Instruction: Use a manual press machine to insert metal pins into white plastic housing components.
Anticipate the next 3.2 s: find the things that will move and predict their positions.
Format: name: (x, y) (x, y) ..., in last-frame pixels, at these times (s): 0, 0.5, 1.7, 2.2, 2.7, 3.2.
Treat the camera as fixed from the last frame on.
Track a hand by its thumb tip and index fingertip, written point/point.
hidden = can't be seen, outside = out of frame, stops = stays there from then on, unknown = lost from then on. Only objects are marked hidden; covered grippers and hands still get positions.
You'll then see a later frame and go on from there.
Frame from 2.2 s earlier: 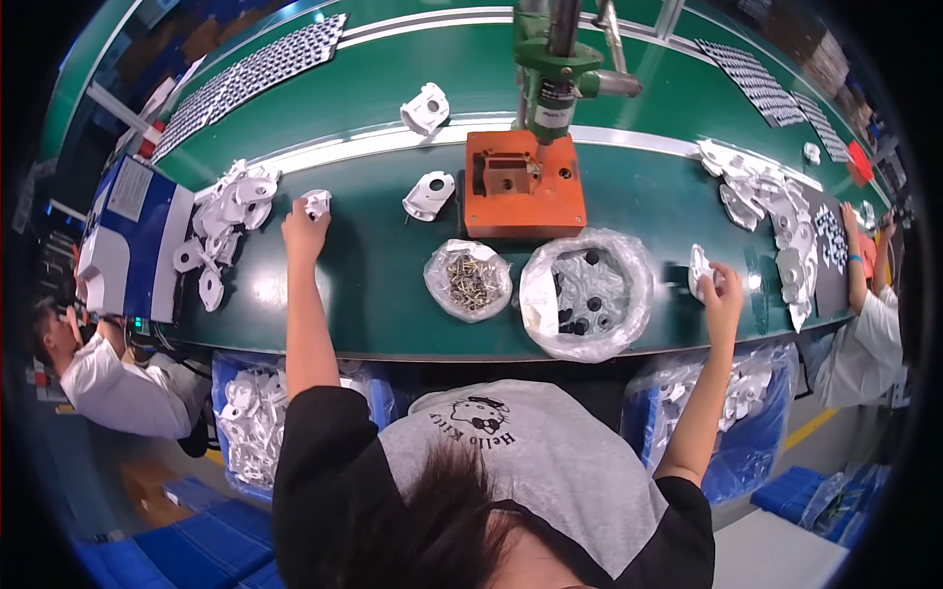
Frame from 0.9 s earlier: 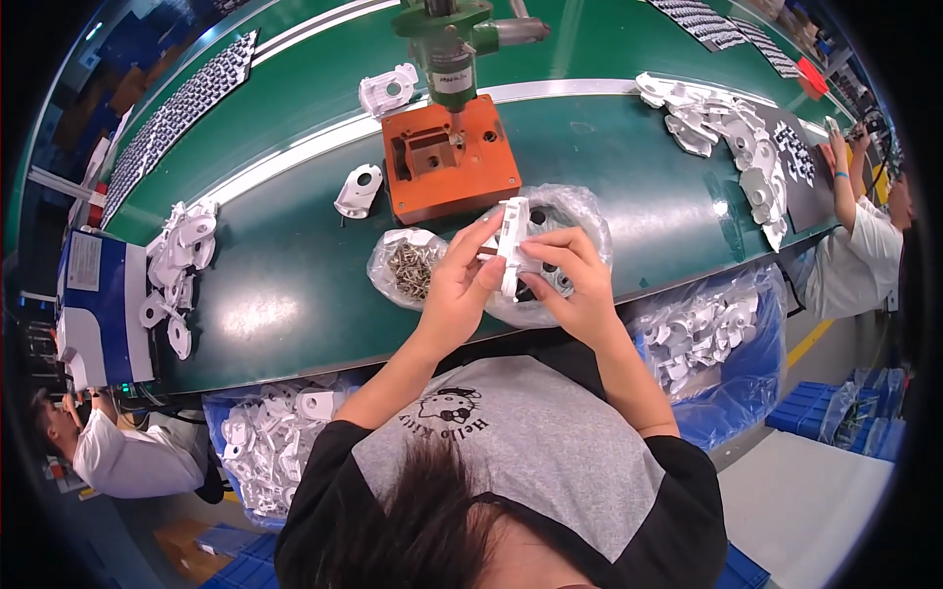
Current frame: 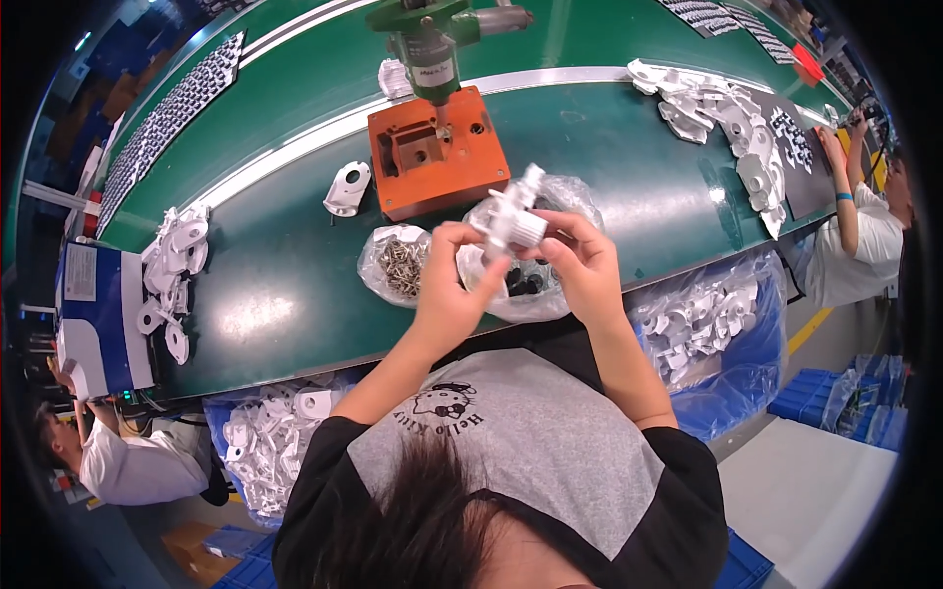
white plastic housing half with round hole: (501, 218) (409, 153) (433, 153) (436, 153) (437, 152) hidden
white plastic housing half with tube socket: (517, 218) (416, 140) (439, 140) (438, 140) (439, 138) hidden
small black round cap: hidden (542, 255) (503, 148) (456, 131) stops
left hand: (504, 263)/(475, 230) (389, 117)/(388, 120) (416, 142)/(402, 112) stops
right hand: (545, 241)/(536, 219) (544, 260)/(545, 245) (503, 149)/(496, 136) (461, 132)/(461, 126) (459, 151)/(457, 137) (421, 273)/(417, 257)

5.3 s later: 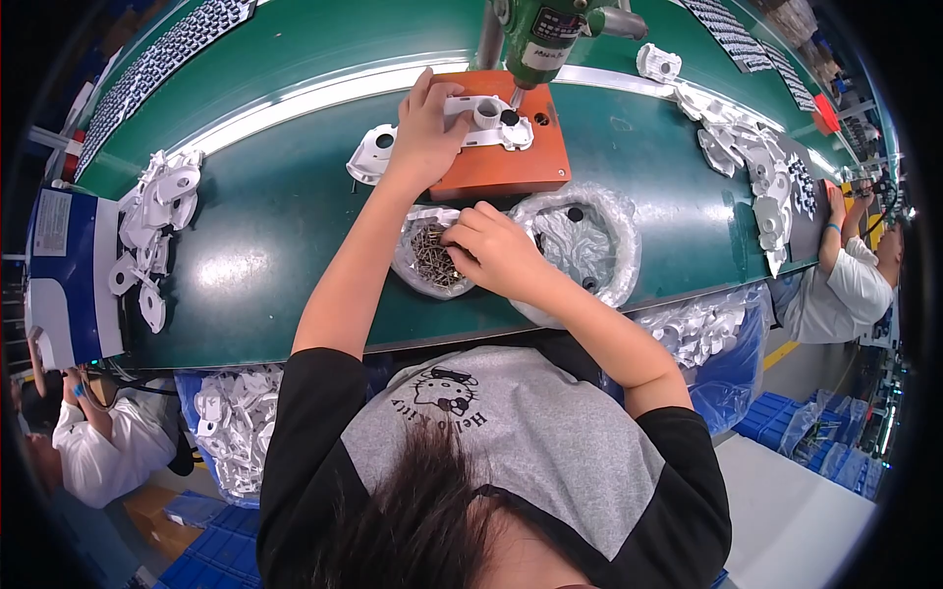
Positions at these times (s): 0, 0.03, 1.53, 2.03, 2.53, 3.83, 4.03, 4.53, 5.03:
right hand: (454, 250)/(452, 241) (454, 250)/(452, 241) (455, 250)/(451, 241) (456, 250)/(453, 242) (452, 255)/(450, 245) (524, 120)/(527, 118) stops

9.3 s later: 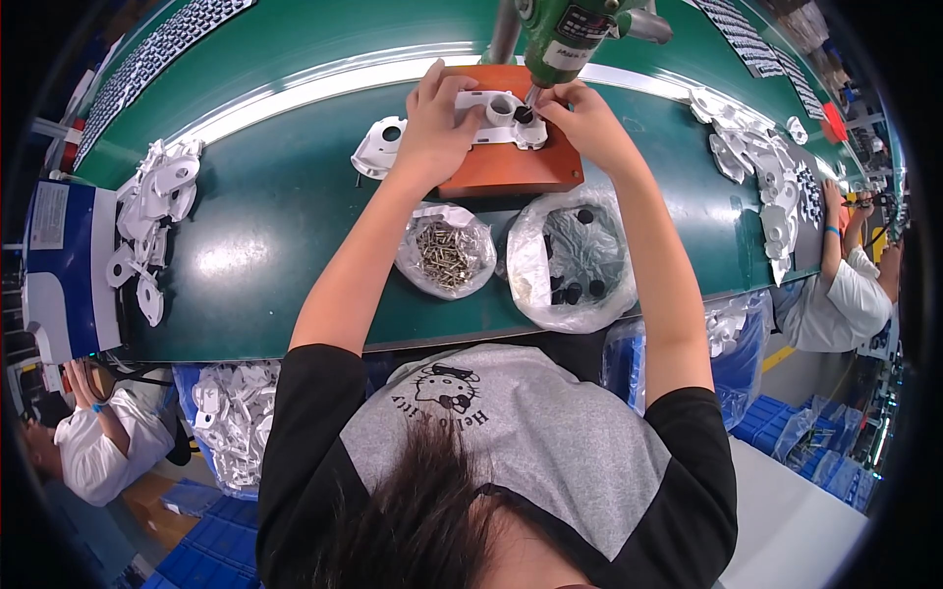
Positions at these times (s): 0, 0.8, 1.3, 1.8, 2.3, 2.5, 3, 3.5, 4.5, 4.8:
white plastic housing half with round hole: hidden (493, 131) (498, 130) (504, 127) (492, 117) (508, 129) (486, 111) (629, 54) stops
white plastic housing half with tube socket: hidden (498, 117) (502, 116) (509, 116) (493, 111) (507, 119) (476, 100) (619, 46) stops
small black round cap: (523, 113) (523, 113) (523, 113) (523, 113) (523, 113) (523, 113) (484, 78) hidden hidden hidden
metal press lever with red knob: (651, 7) hidden hidden (657, 2) (728, 92) (694, 157) outside outside stops
white plastic housing half with round hole: hidden hidden hidden hidden hidden hidden hidden hidden (182, 165) (250, 228)
right hand: (537, 102)/(535, 105) (523, 109)/(535, 109) (594, 109)/(591, 101) outside (807, 179)/(787, 184) (706, 359)/(688, 339) outside (700, 164)/(720, 155) (644, 230)/(667, 208) (645, 241)/(663, 217)

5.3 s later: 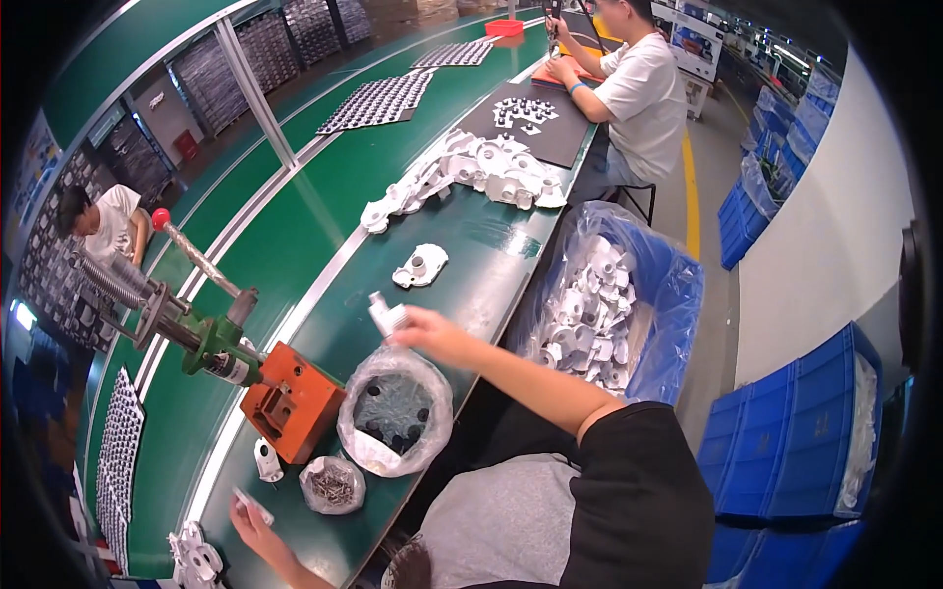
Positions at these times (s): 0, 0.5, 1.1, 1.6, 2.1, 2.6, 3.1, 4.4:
white plastic housing half with round hole: (253, 508) (327, 432) (327, 426) (338, 420) (289, 420) (298, 398) stops
white plastic housing half with tube socket: (387, 315) (336, 403) (341, 398) (345, 408) (290, 408) (294, 387) stops
small black round cap: hidden hidden hidden hidden hidden (396, 418) (328, 370) (292, 382)
left hand: (248, 507)/(237, 495) (320, 442)/(305, 418) (324, 437)/(309, 413) (343, 437)/(320, 413) (261, 413)/(262, 413) (270, 387)/(264, 394) (268, 394)/(256, 387) (277, 395)/(261, 375)
right hand: (388, 342)/(384, 334) (348, 442)/(337, 409) (352, 436)/(339, 398) (359, 440)/(340, 410) (390, 426)/(384, 416) (399, 425)/(391, 416) (326, 372)/(323, 363) (348, 480)/(342, 478)

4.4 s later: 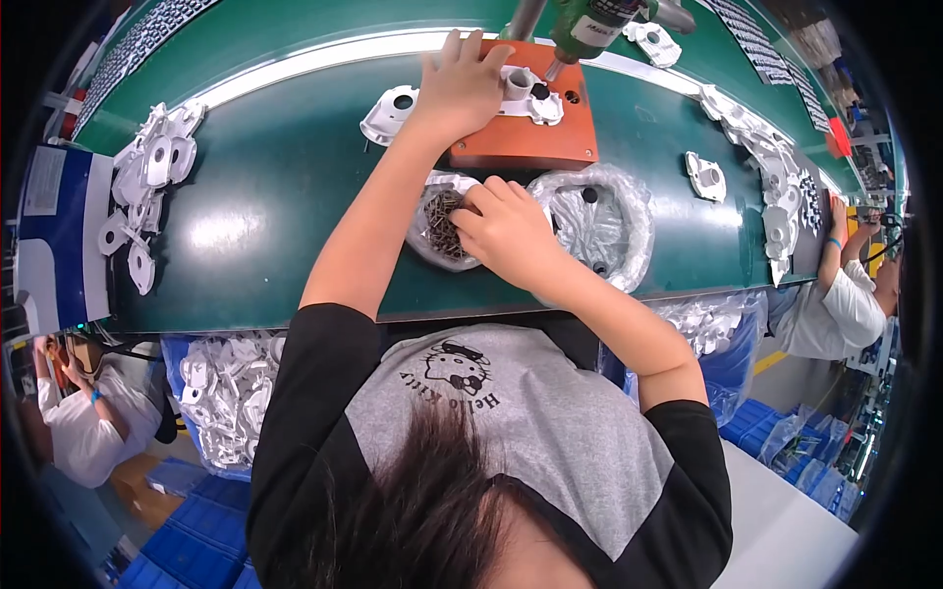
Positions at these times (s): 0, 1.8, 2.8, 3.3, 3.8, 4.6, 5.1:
metal press lever with red knob: outside outside outside outside outside (727, 117) outside
white plastic housing half with round hole: (519, 105) (520, 107) (486, 108) (477, 101) (519, 110) (515, 111) (531, 99)
white plastic housing half with tube socket: (523, 91) (524, 94) (495, 102) (487, 97) (524, 98) (519, 98) (537, 92)
metal pin: hidden (546, 87) (519, 92) (531, 91) (542, 91) hidden hidden
left hand: (491, 77)/(502, 44) (493, 74)/(506, 46) (464, 83)/(483, 56) (459, 83)/(478, 55) (499, 90)/(512, 49) (489, 88)/(506, 56) (516, 94)/(525, 55)
right hand: (468, 232)/(466, 224) (550, 81)/(555, 72) (533, 99)/(533, 89) (532, 133)/(534, 99) outside (719, 334)/(701, 314) outside

